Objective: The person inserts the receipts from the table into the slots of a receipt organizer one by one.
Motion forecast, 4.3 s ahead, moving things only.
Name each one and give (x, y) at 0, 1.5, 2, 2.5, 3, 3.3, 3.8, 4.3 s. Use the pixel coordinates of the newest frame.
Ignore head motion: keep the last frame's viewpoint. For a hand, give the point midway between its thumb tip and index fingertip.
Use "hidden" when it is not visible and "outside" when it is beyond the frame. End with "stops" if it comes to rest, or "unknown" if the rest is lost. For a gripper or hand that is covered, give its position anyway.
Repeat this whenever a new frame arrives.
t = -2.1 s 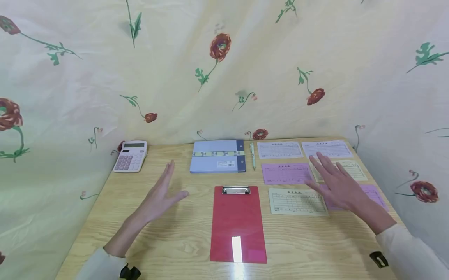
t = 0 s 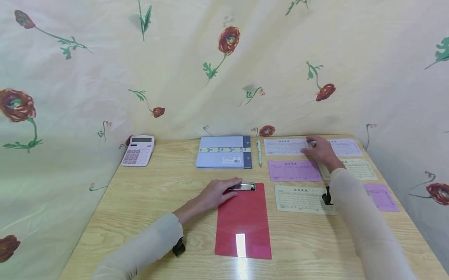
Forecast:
white paper receipt: (286, 146) (288, 147) (288, 146) (289, 146) (290, 144) (290, 144) (293, 143) (294, 141)
right hand: (312, 144) (314, 141) (310, 140) (310, 141) (311, 139) (313, 138) (316, 136) (316, 133)

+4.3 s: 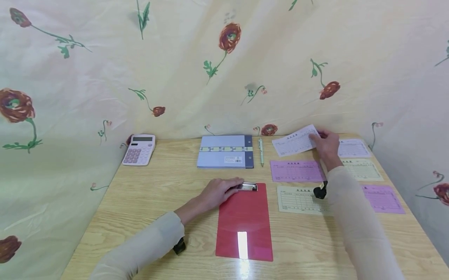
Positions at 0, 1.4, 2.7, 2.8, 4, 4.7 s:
white paper receipt: (297, 141) (278, 142) (258, 212) (259, 212) (245, 203) (244, 201)
right hand: (319, 132) (301, 131) (276, 193) (276, 194) (270, 194) (271, 194)

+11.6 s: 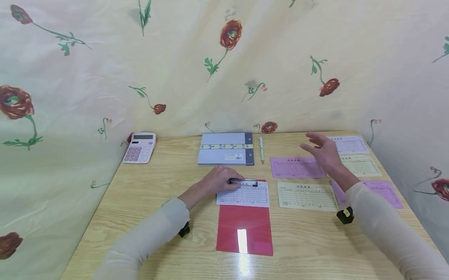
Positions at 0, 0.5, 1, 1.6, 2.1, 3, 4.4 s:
right hand: (311, 138) (344, 127) (378, 127) (377, 140) (372, 144) (371, 147) (377, 137)

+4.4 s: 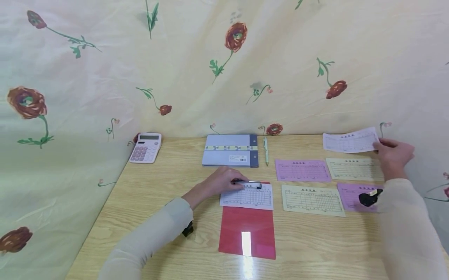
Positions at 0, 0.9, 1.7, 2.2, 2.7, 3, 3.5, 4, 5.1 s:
white paper receipt: (351, 141) hidden (287, 170) (269, 196) (265, 200) (265, 201) (262, 205) (257, 208) (250, 204)

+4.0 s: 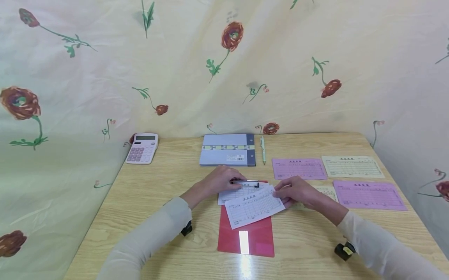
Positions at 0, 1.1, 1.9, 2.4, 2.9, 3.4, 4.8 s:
white paper receipt: (255, 206) (248, 202) (246, 199) (246, 198) (246, 197) stops

